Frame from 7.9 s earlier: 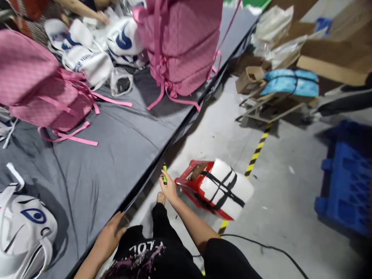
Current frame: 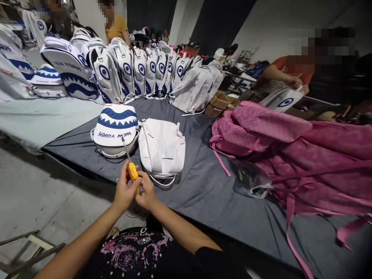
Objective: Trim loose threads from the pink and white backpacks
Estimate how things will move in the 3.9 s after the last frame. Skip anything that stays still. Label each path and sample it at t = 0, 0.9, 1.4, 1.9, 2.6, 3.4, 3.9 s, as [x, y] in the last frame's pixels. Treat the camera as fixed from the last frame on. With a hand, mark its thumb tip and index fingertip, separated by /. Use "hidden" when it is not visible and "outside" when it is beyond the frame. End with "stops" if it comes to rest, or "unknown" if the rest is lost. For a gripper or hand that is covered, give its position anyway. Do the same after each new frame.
white backpack with mesh back and red strap labels: [162, 147] [162, 164] [155, 171] [160, 167] [160, 169] [166, 169] [174, 160]
orange air blow gun: [133, 171] [215, 162] [212, 160] [210, 158] [199, 161] [181, 163] [201, 146]
left hand: [139, 177]/[128, 160] [171, 203]/[170, 184] [144, 209]/[156, 200] [148, 186]/[142, 171] [130, 166]/[136, 175] [142, 171]/[149, 178] [170, 164]/[165, 157]
right hand: [132, 188]/[130, 183] [215, 163]/[210, 162] unknown

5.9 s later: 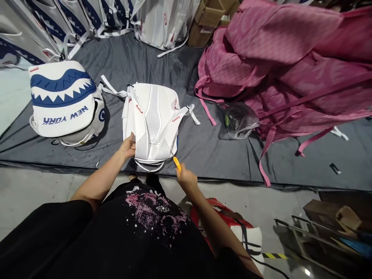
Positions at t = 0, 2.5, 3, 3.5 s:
orange air blow gun: [177, 164] [180, 161] [174, 185] [162, 181]
right hand: [177, 168]/[181, 166] [177, 165]/[181, 164] [173, 189]/[176, 188] [161, 188]/[163, 188]

